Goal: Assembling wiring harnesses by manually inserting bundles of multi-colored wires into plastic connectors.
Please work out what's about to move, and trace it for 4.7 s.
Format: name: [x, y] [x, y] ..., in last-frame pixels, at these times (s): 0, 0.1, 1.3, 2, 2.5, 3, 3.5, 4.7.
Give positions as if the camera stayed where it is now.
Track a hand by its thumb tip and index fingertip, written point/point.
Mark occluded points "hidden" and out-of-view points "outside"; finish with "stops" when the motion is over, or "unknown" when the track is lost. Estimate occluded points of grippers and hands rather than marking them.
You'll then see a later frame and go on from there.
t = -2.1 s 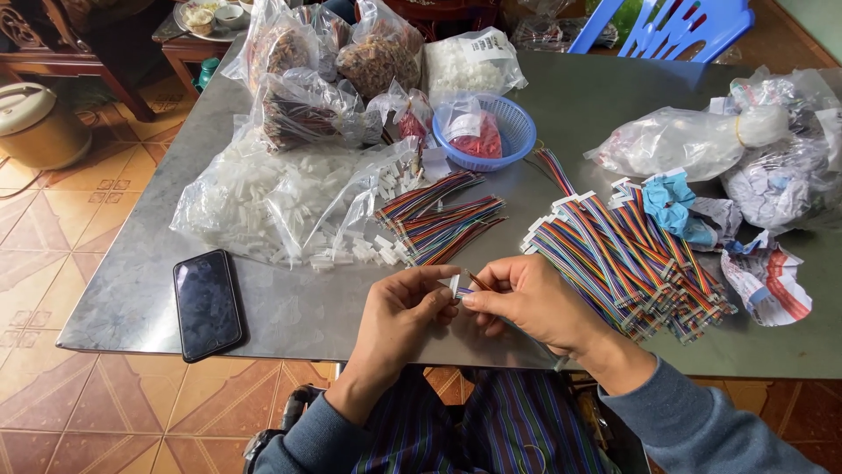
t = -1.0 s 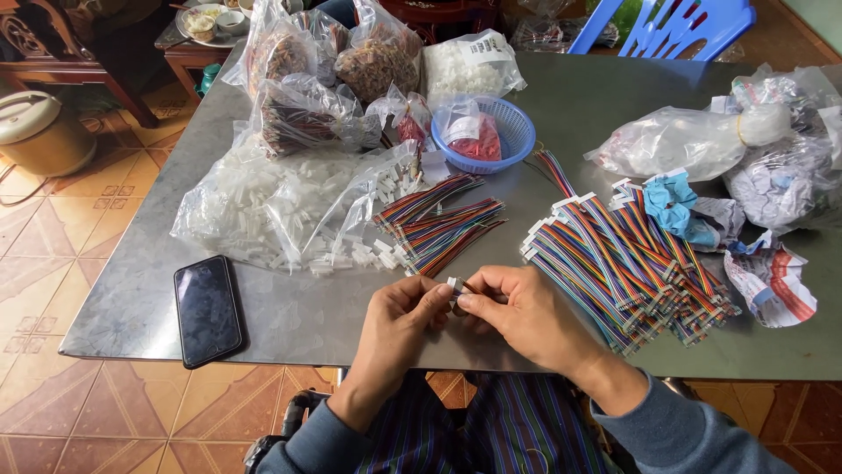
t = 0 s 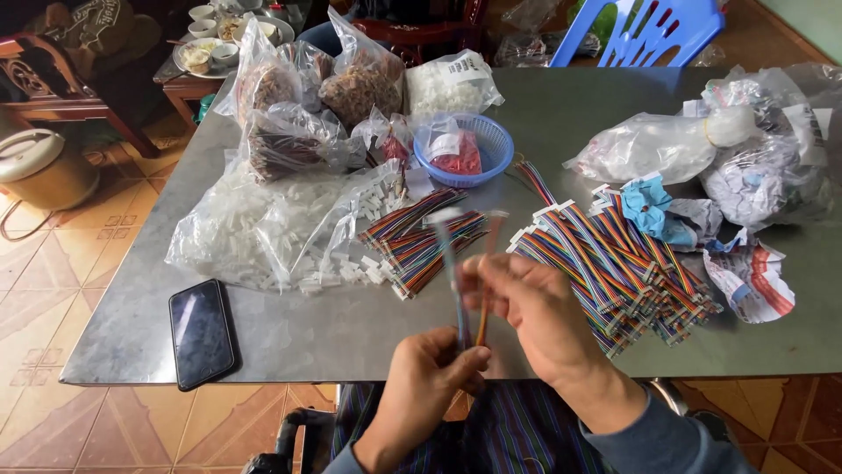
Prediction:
rainbow ribbon cable: [467, 292] [454, 291] [482, 299] [479, 378] [487, 358] [501, 343] [493, 353] [508, 359]
white plastic connector: [445, 215] [418, 218] [486, 224] hidden hidden [438, 319] [434, 298] [444, 302]
left hand: [489, 351]/[483, 364] [483, 347]/[477, 363] [488, 357]/[482, 377] [457, 320]/[449, 320] [443, 303]/[435, 316] [437, 324]/[446, 320] [429, 295]/[437, 287] [440, 306]/[447, 293]
right hand: [484, 270]/[467, 272] [470, 304]/[458, 297] [493, 270]/[501, 271] [445, 339]/[467, 347] [449, 315]/[447, 324] [467, 300]/[471, 310] [452, 301]/[447, 309] [460, 304]/[464, 317]

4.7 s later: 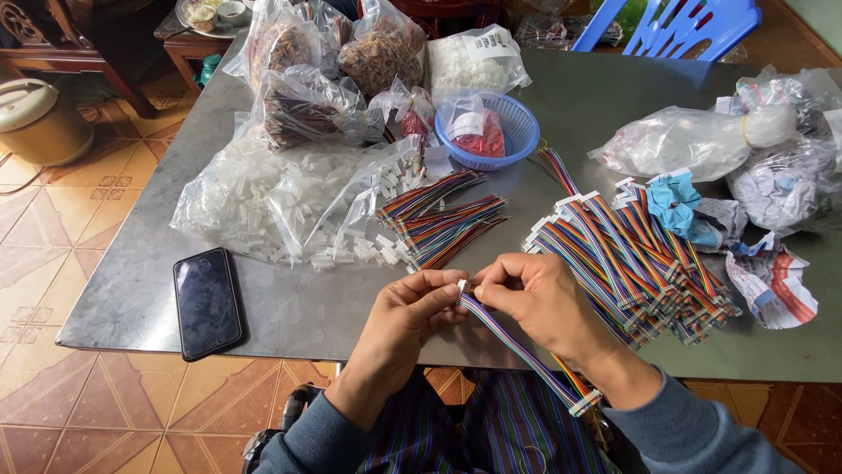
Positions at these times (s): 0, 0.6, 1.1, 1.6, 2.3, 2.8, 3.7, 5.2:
rainbow ribbon cable: [526, 349] [526, 342] [508, 321] [501, 320] [484, 313] [511, 334] [510, 341] [603, 254]
white plastic connector: [462, 287] [461, 287] [460, 286] [459, 286] [467, 289] [466, 278] [467, 286] [578, 203]
left hand: [458, 290]/[464, 277] [463, 293]/[466, 280] [460, 291]/[464, 277] [461, 292]/[463, 282] [460, 295]/[464, 287] [458, 284]/[465, 291] [459, 287]/[457, 301] [434, 272]/[423, 235]
right hand: [479, 290]/[483, 304] [476, 290]/[476, 300] [472, 288]/[472, 302] [471, 289]/[473, 303] [471, 298]/[476, 314] [476, 302]/[485, 312] [478, 303]/[488, 321] [588, 247]/[600, 219]

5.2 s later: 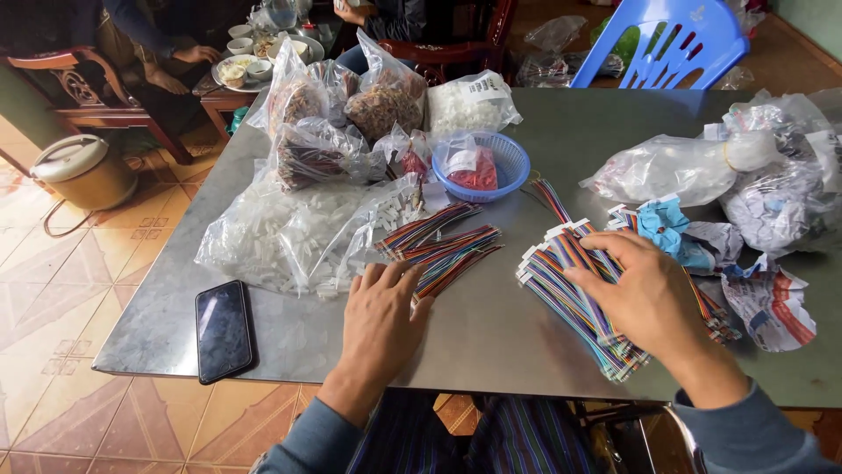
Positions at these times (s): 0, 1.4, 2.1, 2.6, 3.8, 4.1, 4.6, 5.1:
rainbow ribbon cable: [584, 279] [561, 282] stops
rainbow ribbon cable: hidden [456, 270] [478, 283] [489, 294] [502, 396] [516, 402] [507, 361] [515, 347]
left hand: [430, 300]/[420, 265] [457, 326]/[441, 292] [465, 338]/[448, 295] [475, 354]/[455, 290] [471, 336]/[463, 346] [483, 340]/[473, 351] [446, 317]/[419, 309] [419, 304]/[421, 299]
right hand: [573, 273]/[584, 246] [455, 323]/[452, 329] [464, 331]/[461, 322] [462, 337]/[467, 338] [464, 353]/[481, 364] [475, 356]/[497, 369] [470, 328]/[476, 338] [474, 315]/[476, 321]

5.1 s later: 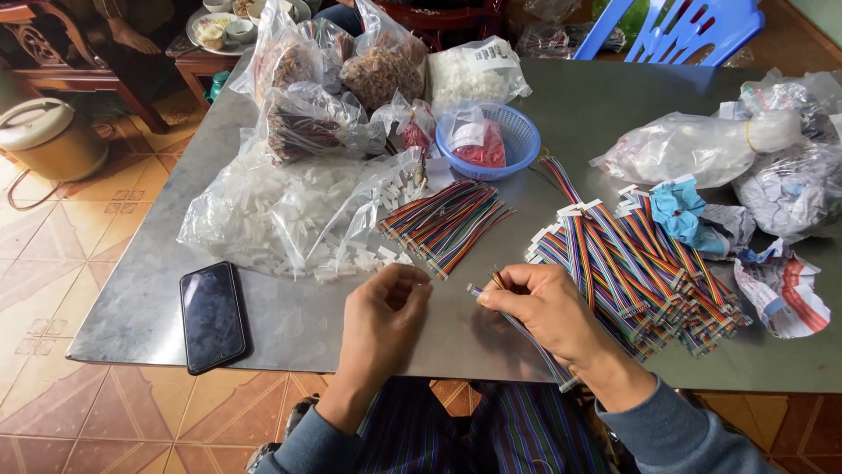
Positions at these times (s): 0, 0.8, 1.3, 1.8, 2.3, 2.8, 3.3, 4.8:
rainbow ribbon cable: [526, 336] [500, 316] [501, 316] [529, 339] [525, 334] [532, 346] [513, 323] [488, 274]
white plastic connector: hidden [454, 286] [457, 288] [464, 294] [460, 296] [461, 296] [461, 295] [470, 199]
left hand: [423, 290]/[426, 284] [448, 285]/[456, 272] [450, 287]/[460, 274] [458, 302]/[462, 278] [457, 308]/[466, 282] [461, 306]/[468, 282] [459, 307]/[465, 283] [499, 340]/[490, 356]
right hand: [483, 302]/[485, 308] [475, 307]/[473, 312] [474, 303]/[475, 313] [479, 305]/[489, 319] [472, 305]/[485, 322] [474, 317]/[478, 323] [475, 308]/[472, 316] [485, 329]/[483, 324]

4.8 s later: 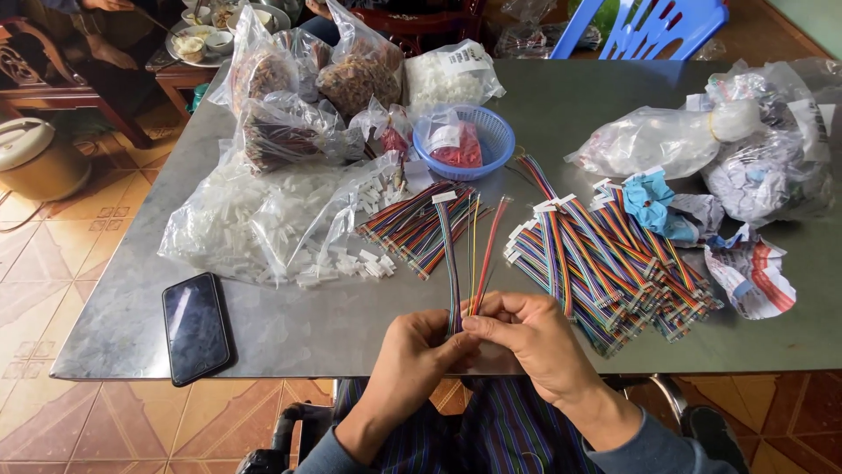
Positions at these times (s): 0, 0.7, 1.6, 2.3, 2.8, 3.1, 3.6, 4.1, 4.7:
rainbow ribbon cable: [466, 270] [473, 268] [478, 359] [496, 336] [495, 336] [494, 346] [493, 348] [502, 353] [480, 321]
white plastic connector: [443, 198] [466, 203] hidden [437, 301] [437, 297] [435, 294] [438, 298] stops
left hand: [478, 333]/[471, 350] [480, 336]/[468, 358] [450, 303]/[447, 286] [443, 306]/[443, 283] [438, 298]/[442, 285] [429, 291]/[438, 282] [432, 293]/[439, 285] [443, 306]/[443, 289] [443, 303]/[442, 286]
right hand: [464, 323]/[463, 319] [471, 315]/[478, 322] [450, 309]/[465, 320] [458, 297]/[460, 303] [461, 296]/[457, 304] [454, 295]/[451, 306] [453, 295]/[452, 308] [462, 298]/[460, 313] [456, 296]/[460, 311]

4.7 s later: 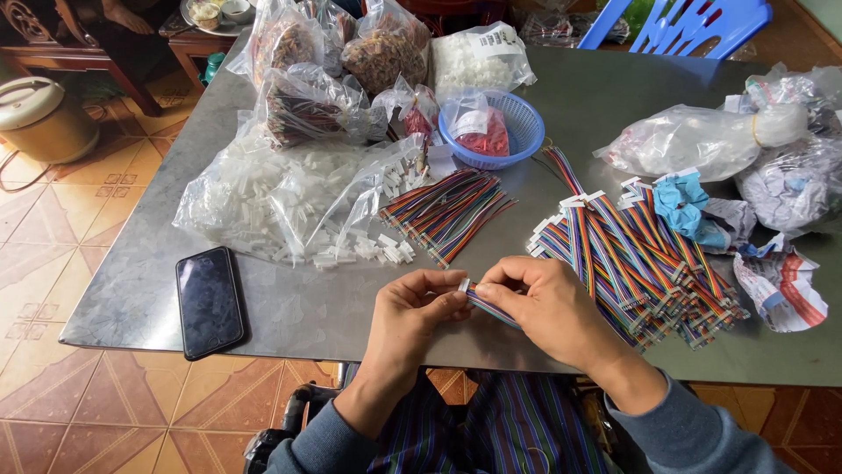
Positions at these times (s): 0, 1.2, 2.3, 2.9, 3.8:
rainbow ribbon cable: [503, 316] [497, 309] [496, 303] [487, 314] [584, 293]
left hand: [466, 295]/[464, 278] [467, 292]/[467, 275] [465, 281]/[458, 311] [454, 273]/[454, 302] [439, 268]/[454, 250]
right hand: [479, 289]/[482, 304] [476, 289]/[479, 305] [473, 308]/[473, 310] [474, 300]/[475, 316] [567, 304]/[565, 275]

